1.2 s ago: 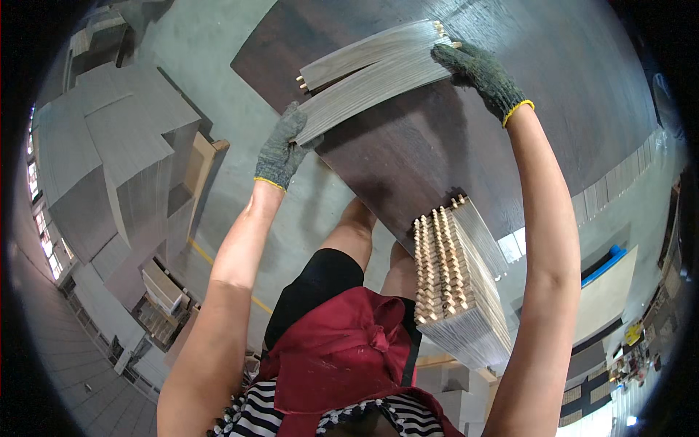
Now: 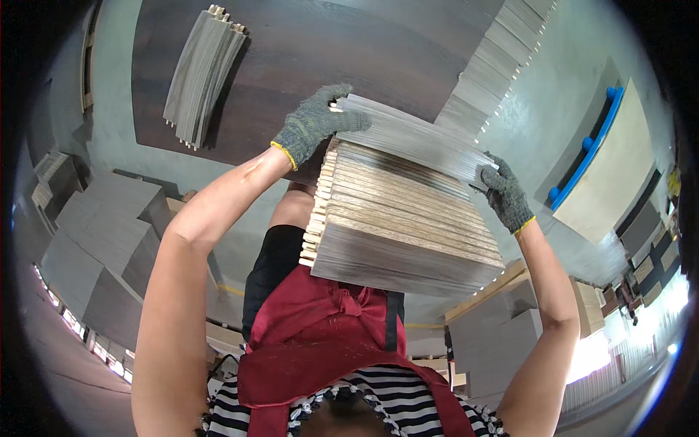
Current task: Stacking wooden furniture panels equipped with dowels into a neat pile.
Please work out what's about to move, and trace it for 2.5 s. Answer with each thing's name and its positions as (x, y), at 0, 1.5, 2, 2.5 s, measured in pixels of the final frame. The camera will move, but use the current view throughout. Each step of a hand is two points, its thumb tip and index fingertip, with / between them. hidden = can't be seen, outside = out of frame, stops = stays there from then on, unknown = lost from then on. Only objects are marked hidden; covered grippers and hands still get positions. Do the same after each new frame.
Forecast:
bundle of grey wood-grain panels with dowels: (415, 138) (410, 153) stops
left hand: (366, 125)/(345, 91) (337, 131)/(346, 108) (340, 125)/(342, 109) (337, 131)/(348, 113)
right hand: (483, 170)/(483, 152) (478, 151)/(468, 130) (472, 155)/(466, 151) (482, 160)/(465, 163)

